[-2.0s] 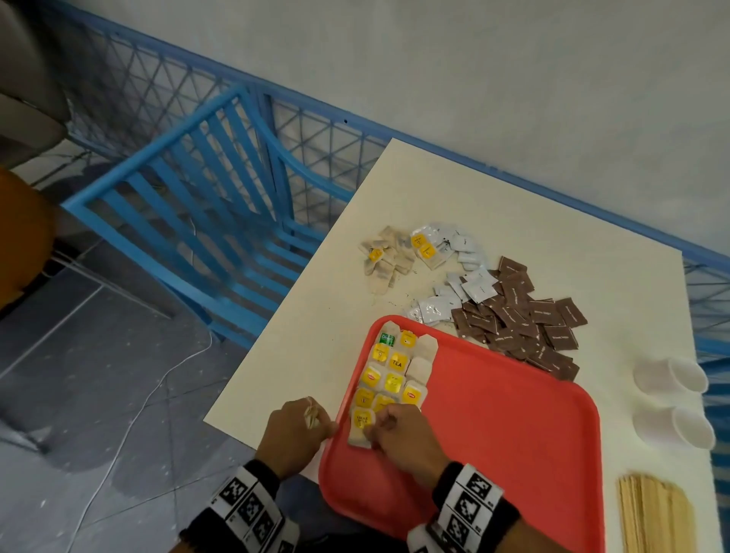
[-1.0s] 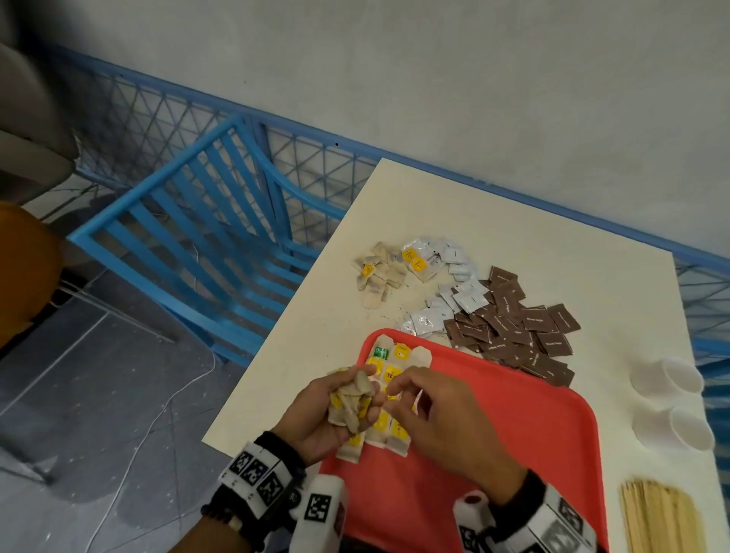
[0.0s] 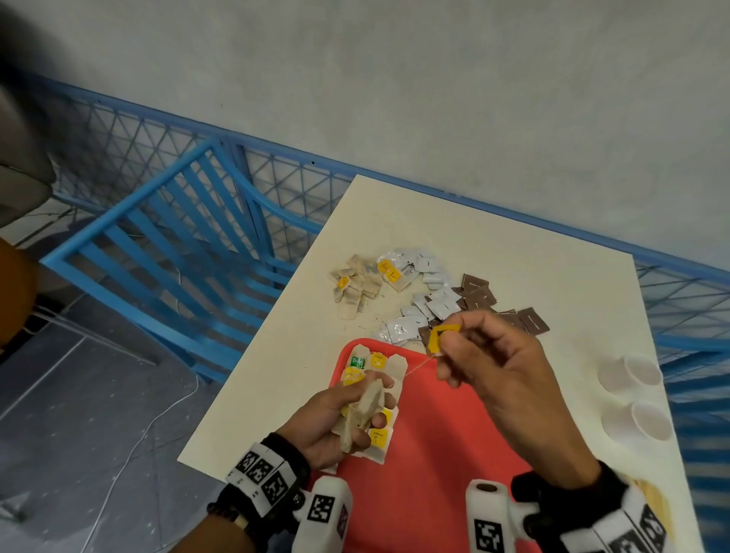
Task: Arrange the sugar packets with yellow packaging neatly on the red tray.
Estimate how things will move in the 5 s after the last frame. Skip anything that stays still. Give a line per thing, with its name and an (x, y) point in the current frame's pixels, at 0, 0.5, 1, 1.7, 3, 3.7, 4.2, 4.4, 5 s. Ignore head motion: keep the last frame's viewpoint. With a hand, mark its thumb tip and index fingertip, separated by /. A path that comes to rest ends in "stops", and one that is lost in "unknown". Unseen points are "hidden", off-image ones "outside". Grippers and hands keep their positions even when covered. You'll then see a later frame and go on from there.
tea bag with yellow tag and loose string: (370, 402) (407, 401) (477, 354) (407, 404) (345, 459) (353, 453) (362, 430) stops
bunch of tea bags: (351, 422) (374, 422) (385, 358) (375, 387) (319, 461) (310, 436) (311, 415) (314, 408) (348, 424)
left hand: (382, 385)/(393, 384) (407, 404)/(411, 400) (435, 381)/(428, 365) (404, 392)/(383, 408) (329, 469)/(332, 453) (324, 430)/(307, 451) (325, 410)/(311, 432) (332, 406)/(313, 429) (338, 347)/(393, 408)
right hand: (450, 343)/(438, 345) (492, 309)/(477, 308) (520, 283)/(504, 272) (501, 306)/(488, 306) (361, 464)/(366, 466) (371, 468)/(380, 489) (430, 460)/(431, 470) (419, 451)/(423, 461) (361, 387)/(366, 381)

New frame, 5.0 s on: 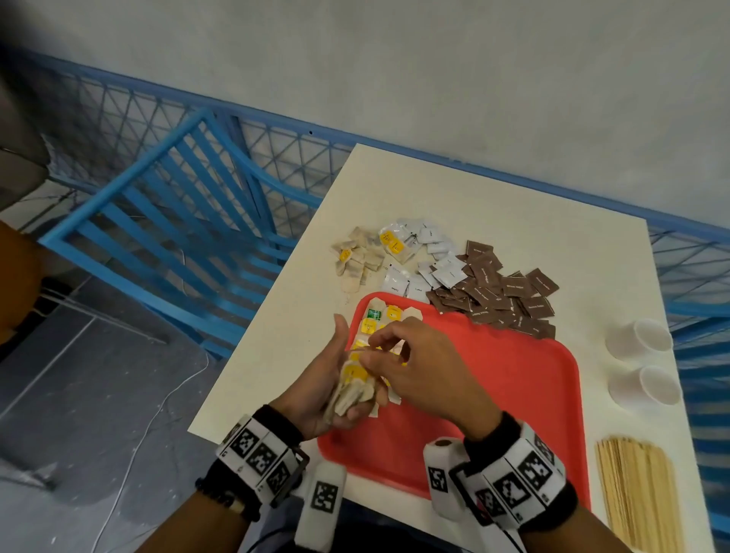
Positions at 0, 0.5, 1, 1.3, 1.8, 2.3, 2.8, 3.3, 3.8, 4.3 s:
tea bag with yellow tag: (356, 373) (415, 313) (424, 309) (404, 304) (396, 314) (391, 402) stops
tea bag with yellow tag: hidden hidden hidden hidden hidden hidden hidden hidden (429, 335) (393, 319)
bunch of tea bags: (351, 392) (360, 371) (360, 337) (360, 309) (348, 321) (343, 363) (339, 393) (366, 392) (363, 400) (346, 330)
left hand: (339, 317)/(396, 376) (378, 378)/(380, 383) (399, 333)/(399, 301) (401, 303)/(397, 308) (390, 317)/(386, 322) (360, 410)/(363, 399) (366, 387)/(361, 388) (384, 352)/(410, 350) (403, 382)/(412, 365) (391, 328)/(391, 326)
right hand: (364, 356)/(369, 350) (424, 307)/(427, 309) (441, 300)/(440, 299) (420, 316)/(420, 293) (402, 320)/(402, 322) (393, 404)/(402, 413) (398, 398)/(423, 397) (391, 397)/(374, 360) (429, 337)/(421, 336) (401, 321)/(404, 309)

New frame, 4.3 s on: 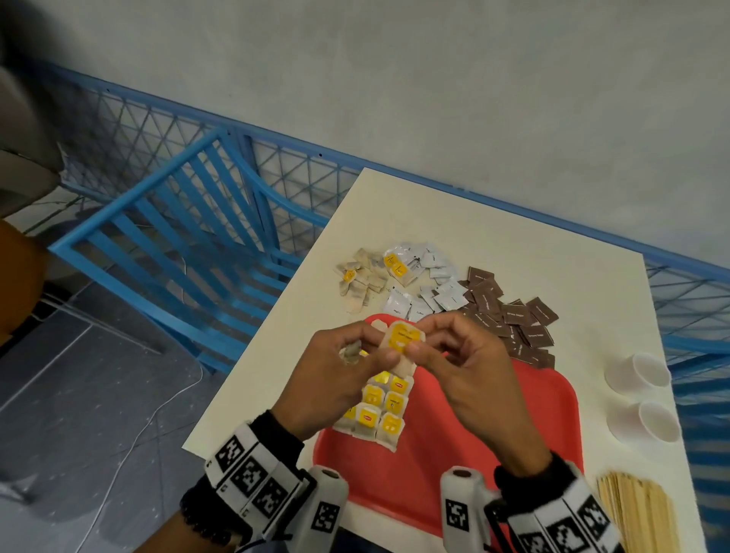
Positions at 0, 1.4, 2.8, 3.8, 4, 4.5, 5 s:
tea bag with yellow tag: (400, 344) (341, 439) stops
plain beige tea bag: hidden hidden (407, 372) (380, 443) (363, 442) stops
bunch of tea bags: (352, 352) (312, 415) (359, 358) (322, 416) stops
left hand: (397, 353)/(396, 351) (319, 365)/(346, 377) (402, 361)/(389, 384) (341, 424)/(342, 429) (343, 457)/(340, 443) (343, 455)/(340, 441) (335, 375)/(358, 387)
right hand: (407, 346)/(411, 335) (366, 396)/(367, 399) (416, 368)/(406, 364) (376, 442)/(389, 450) (369, 452)/(373, 444) (375, 469)/(380, 474) (388, 411)/(390, 414)

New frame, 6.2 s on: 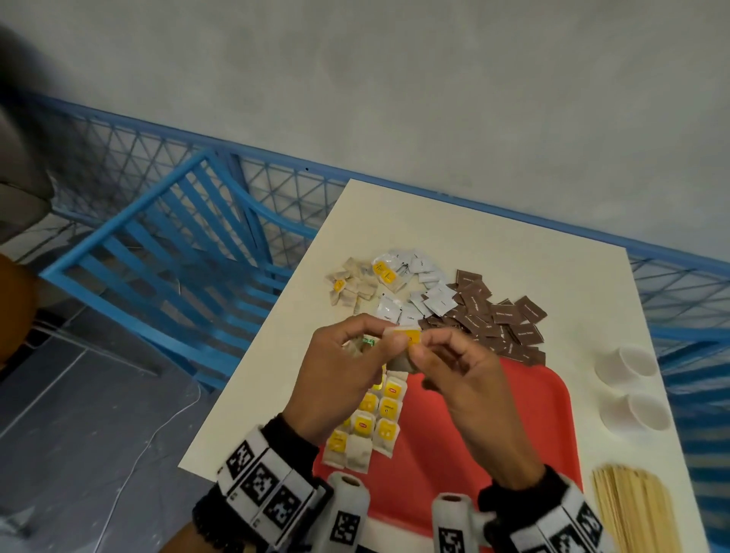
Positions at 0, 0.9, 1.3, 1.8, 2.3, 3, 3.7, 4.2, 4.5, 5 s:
tea bag with yellow tag: (403, 347) (394, 466) (384, 458) stops
plain beige tea bag: hidden hidden hidden hidden (356, 404) (381, 379) (333, 467) stops
bunch of tea bags: (354, 347) hidden hidden (333, 440) hidden hidden hidden hidden hidden hidden
left hand: (405, 334)/(405, 336) (352, 455)/(352, 454) (349, 468)/(359, 462) (340, 393)/(370, 411) (352, 359)/(380, 379) (384, 366)/(385, 384) (330, 468)/(320, 468) (321, 462)/(303, 457) (292, 421)/(306, 428) (285, 356)/(347, 375)
right hand: (416, 352)/(413, 346) (397, 476)/(399, 480) (382, 471)/(401, 459) (386, 421)/(397, 426) (357, 416)/(361, 409) (399, 394)/(397, 398) (343, 457)/(359, 466) (332, 460)/(344, 442) (341, 479)/(333, 481) (325, 427)/(338, 414)

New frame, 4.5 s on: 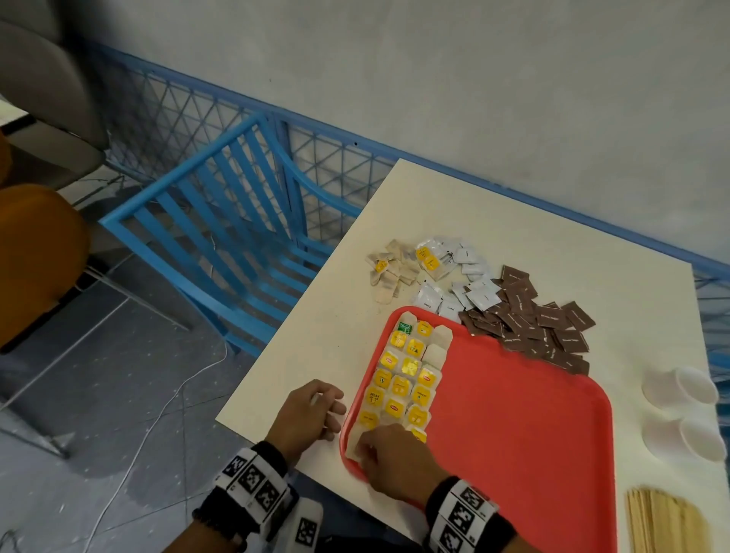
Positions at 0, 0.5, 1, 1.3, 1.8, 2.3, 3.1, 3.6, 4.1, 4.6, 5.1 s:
plain beige tea bag: hidden (366, 385) (427, 377) (430, 381) (441, 345) (437, 354) (396, 449) (376, 456) (374, 453) (382, 451) (382, 451)
left hand: (329, 394)/(340, 402) (334, 329)/(391, 356) (422, 359)/(421, 364) (423, 385)/(427, 379) (439, 359)/(430, 341) (433, 351)/(433, 350) (363, 429)/(364, 429) (337, 486)/(349, 472) (346, 481)/(349, 469) (370, 355)/(363, 362) (363, 352)/(362, 362)
right hand: (370, 456)/(361, 456) (370, 405)/(383, 394) (434, 381)/(420, 377) (438, 380)/(427, 374) (463, 353)/(448, 347) (454, 351)/(448, 337) (406, 436)/(402, 441) (386, 448)/(386, 449) (396, 464)/(388, 473) (427, 319)/(427, 330) (387, 287)/(373, 273)

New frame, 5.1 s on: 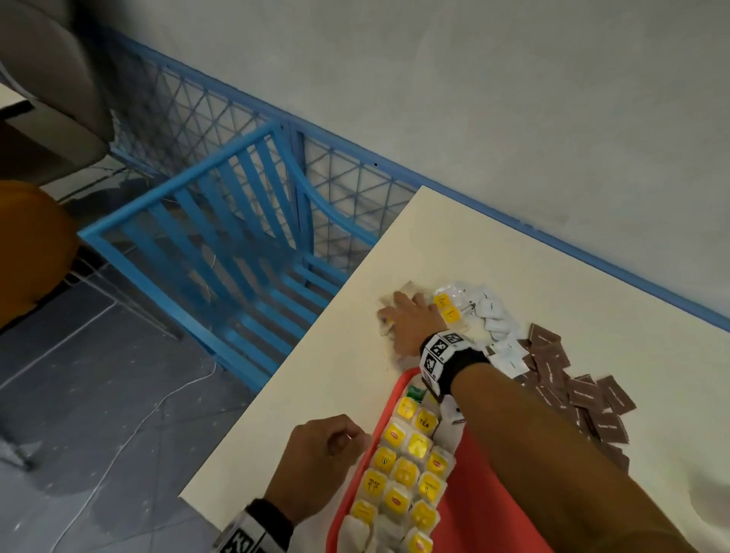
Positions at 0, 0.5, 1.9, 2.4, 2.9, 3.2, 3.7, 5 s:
bunch of beige tea bags: (401, 308) (449, 322) (470, 465) (468, 503) (448, 490) (448, 531) (471, 523) outside
tea bag with yellow tag: hidden hidden hidden hidden hidden (487, 474) (501, 485) outside
left hand: (367, 437)/(365, 454) (388, 417)/(387, 431) (524, 462)/(544, 478) (541, 443)/(538, 472) (445, 399)/(469, 421) (441, 408)/(493, 471) (533, 541)/(515, 469) outside
right hand: (399, 339)/(384, 318) (457, 324)/(448, 312) (487, 513)/(469, 516) (472, 448)/(460, 439) (428, 534)/(428, 502) (522, 469)/(511, 491) (517, 460)/(497, 471) outside

